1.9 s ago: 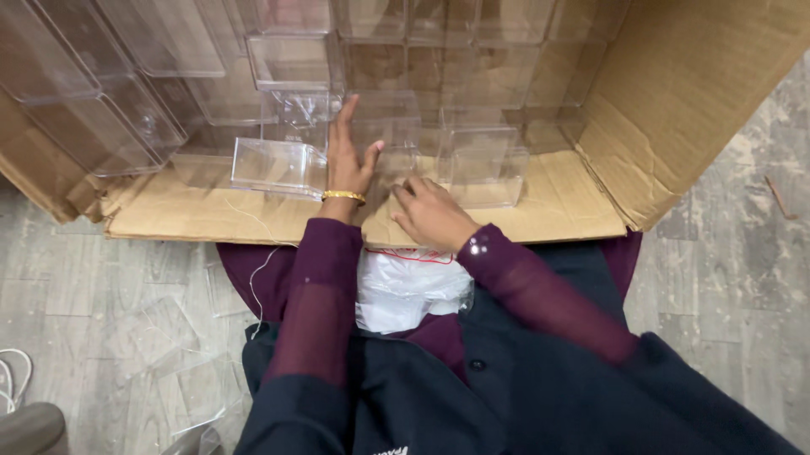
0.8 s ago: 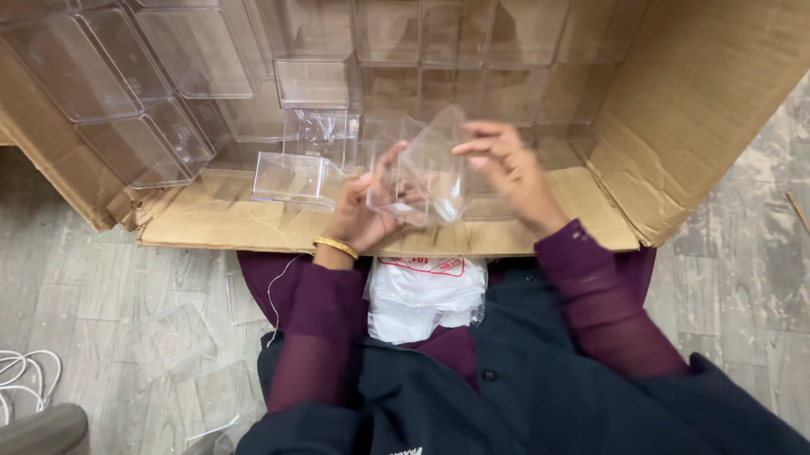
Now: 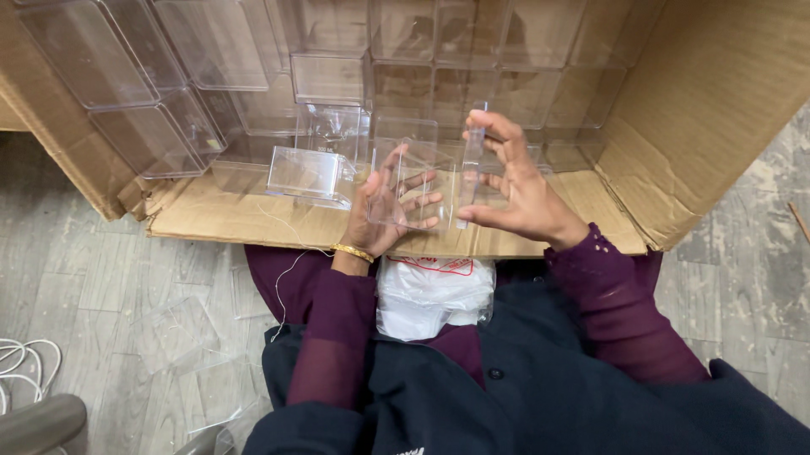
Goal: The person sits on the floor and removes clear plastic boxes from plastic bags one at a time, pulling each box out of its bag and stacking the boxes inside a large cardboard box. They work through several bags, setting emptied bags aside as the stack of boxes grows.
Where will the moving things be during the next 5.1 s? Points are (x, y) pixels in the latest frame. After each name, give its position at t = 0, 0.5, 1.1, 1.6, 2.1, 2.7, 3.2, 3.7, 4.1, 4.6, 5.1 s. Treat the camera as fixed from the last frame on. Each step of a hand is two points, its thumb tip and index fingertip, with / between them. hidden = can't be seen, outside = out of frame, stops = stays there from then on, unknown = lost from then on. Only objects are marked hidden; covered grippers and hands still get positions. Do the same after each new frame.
clear plastic lid: (473, 167) (436, 185) (437, 188) (434, 187) (424, 188) (426, 196) (417, 190) (426, 188) (432, 203) (481, 176) (430, 200)
clear plastic box: (408, 187) (404, 188) (408, 190) (406, 188) (400, 185) (400, 192) (392, 189) (417, 188) (415, 206) (337, 242) hidden
left hand: (372, 173)/(404, 145) (383, 175)/(411, 148) (386, 176)/(411, 150) (385, 179)/(407, 149) (379, 170)/(415, 152) (335, 176)/(375, 167) (335, 177)/(371, 166) (424, 201)/(398, 142) (411, 202)/(405, 170) (341, 243)/(348, 194) (242, 281)/(243, 271)
right hand: (458, 218)/(470, 120) (431, 240)/(433, 130) (431, 241)/(435, 135) (427, 243)/(427, 137) (414, 240)/(429, 130) (419, 240)/(445, 164) (407, 224)/(438, 171) (415, 217)/(438, 154) (415, 215)/(442, 145) (497, 174)/(478, 126) (453, 188)/(415, 164)

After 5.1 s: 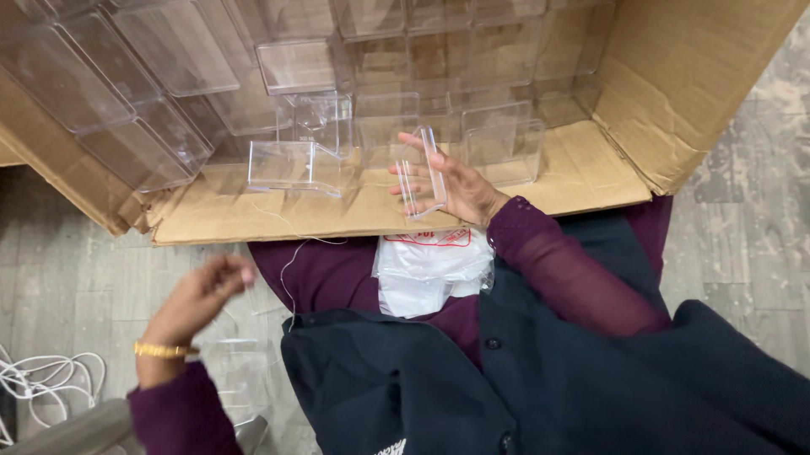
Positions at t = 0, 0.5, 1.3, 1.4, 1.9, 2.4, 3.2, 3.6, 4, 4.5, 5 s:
clear plastic lid: (420, 174) (423, 177) (425, 176) (426, 172) (458, 172) (483, 162) (462, 160) (451, 154) (446, 155) (457, 148) (452, 151)
clear plastic box: hidden hidden (186, 321) (186, 321) (186, 321) (186, 321) (186, 321) (186, 321) (186, 321) (198, 238) (289, 234)
clear plastic box: (247, 95) (228, 112) (224, 106) (219, 102) (229, 113) stops
left hand: (251, 279)/(251, 269) (193, 82)/(201, 78) (256, 161)/(226, 141) (262, 166)/(227, 144) (267, 160)/(258, 140) (411, 151)/(409, 131) (421, 137)/(423, 125) (200, 227)/(189, 213) (222, 286)/(147, 311) (135, 295)/(171, 203) (242, 273)/(248, 165)
right hand: (439, 158)/(402, 140) (439, 170)/(410, 138) (440, 166)/(410, 136) (447, 153)/(415, 129) (486, 154)/(443, 121) (526, 147)/(466, 113) (487, 146)/(446, 108) (461, 152)/(427, 110) (462, 146)/(431, 105) (470, 143)/(442, 98) (472, 154)/(447, 98)

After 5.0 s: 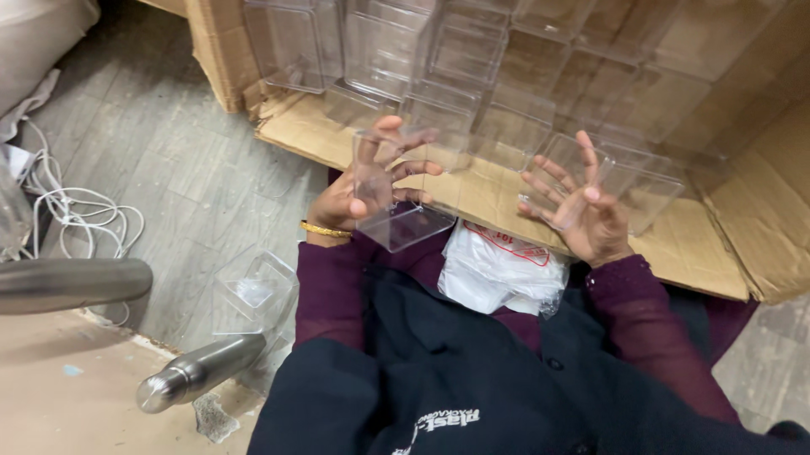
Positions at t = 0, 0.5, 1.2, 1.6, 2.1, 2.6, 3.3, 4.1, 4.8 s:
clear plastic lid: (566, 183) (569, 181) (590, 181) (631, 211) (633, 204) stops
clear plastic box: (400, 192) (340, 193) (288, 223) stops
thin clear plastic bag: hidden hidden hidden hidden hidden (484, 267) (484, 264) (494, 266) (510, 231)
left hand: (355, 208)/(394, 114) (293, 203)/(332, 120) (453, 253)/(460, 231) (471, 263)/(483, 232) (486, 274)/(493, 244) (503, 235)/(502, 228) (484, 238)/(494, 222) (472, 235)/(471, 234) (540, 146)/(537, 151)
right hand: (592, 194)/(580, 133) (595, 191)/(586, 133) (637, 180)/(596, 141) (696, 207)/(655, 197) (500, 213)/(486, 194) (501, 304)/(495, 277) (497, 277)/(500, 264) (504, 272)/(505, 242) (535, 212)/(523, 185)

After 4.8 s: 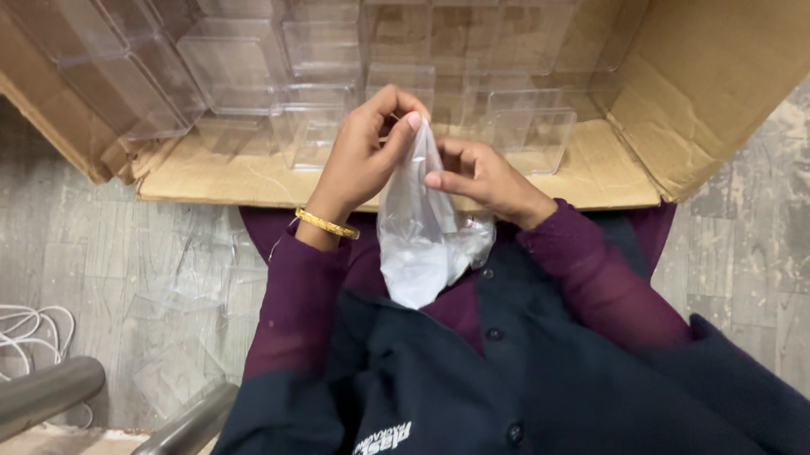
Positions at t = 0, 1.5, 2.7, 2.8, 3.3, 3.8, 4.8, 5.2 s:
clear plastic lid: (529, 140) hidden hidden hidden hidden (553, 220) hidden hidden
thin clear plastic bag: (415, 209) (475, 150) (537, 151) (542, 137) (518, 163) (555, 200) hidden hidden
thin whitish plastic bag: hidden hidden (462, 244) (464, 232) (454, 248) (460, 213) (264, 147) (388, 152)
left hand: (411, 116)/(413, 121) (448, 72)/(450, 100) (491, 107)/(491, 95) (493, 86)/(496, 80) (463, 100)/(458, 98) (494, 75)/(486, 70) (211, 70)/(238, 77) (366, 76)/(375, 94)
right hand: (431, 182)/(416, 158) (543, 97)/(531, 128) (577, 90)/(568, 88) (592, 73)/(583, 73) (549, 84)/(548, 82) (584, 163)/(558, 155) outside outside

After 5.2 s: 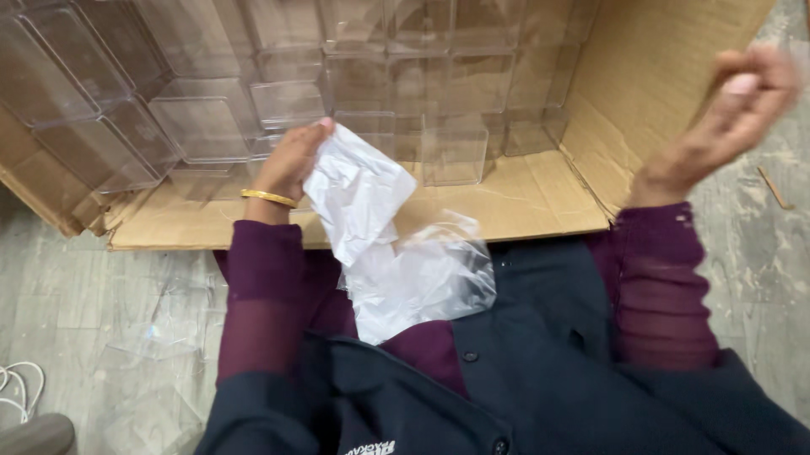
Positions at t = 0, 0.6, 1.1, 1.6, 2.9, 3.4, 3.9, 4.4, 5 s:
clear plastic box: (454, 149) hidden hidden hidden (490, 185) (471, 219) (459, 220) (449, 186) (446, 231)
thin whitish plastic bag: (354, 190) (430, 202) (446, 200) (452, 193) (489, 198) (456, 214) (442, 234) (446, 220) (438, 208)
thin clear plastic bag: hidden (498, 297) (496, 298) (502, 303) (582, 248) (547, 271) (558, 267) (569, 261) (527, 282)
left hand: (329, 122)/(340, 137) (403, 145)/(412, 141) (431, 143)/(424, 146) (419, 135)/(431, 149) (436, 170)/(434, 191) (419, 102)/(423, 122) (377, 201)/(380, 190) (411, 199)/(402, 198) (445, 112)/(437, 109)
right hand: (739, 91)/(743, 66) (434, 161)/(434, 156) (458, 149)/(452, 142) (499, 125)/(501, 156) (510, 161)/(497, 162) (531, 110)/(514, 113) (526, 152)/(513, 157) (492, 167)/(489, 162) (468, 172)/(454, 166)

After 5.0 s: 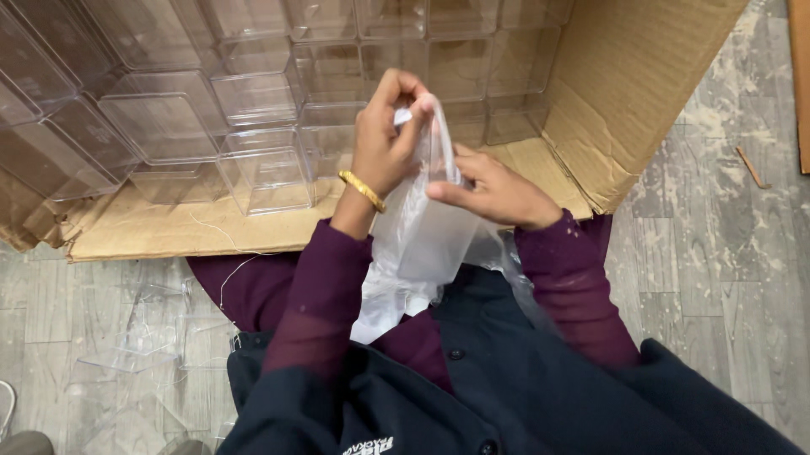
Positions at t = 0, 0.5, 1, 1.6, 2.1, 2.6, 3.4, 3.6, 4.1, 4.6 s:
clear plastic box: (433, 227) (772, 143) hidden hidden hidden hidden hidden hidden hidden hidden
clear plastic box: (267, 179) (267, 179) (267, 179) (267, 179) (267, 179) (267, 179) (267, 179) (267, 179) (333, 174) (341, 163)
thin whitish plastic bag: (424, 202) (769, 143) (665, 146) hidden hidden hidden hidden hidden hidden hidden
thin clear plastic bag: (519, 278) (513, 289) (459, 253) (358, 247) (329, 276) (319, 264) (336, 255) (293, 212) (359, 182) (330, 134)
left hand: (427, 101)/(419, 98) (477, 262)/(498, 248) (383, 227)/(407, 212) (314, 319)/(333, 286) (248, 204)/(256, 175) (297, 189)/(302, 195) (245, 185)/(238, 200) (223, 148)/(211, 156) (303, 138)/(305, 145) (312, 164)/(300, 144)
right hand: (454, 165)/(439, 158) outside/(800, 101) (727, 152)/(712, 145) (360, 186)/(364, 193) (317, 200)/(323, 203) (317, 182)/(313, 182) (347, 148)/(346, 152) (312, 134)/(310, 130) (380, 126)/(379, 132) (392, 142)/(382, 129)

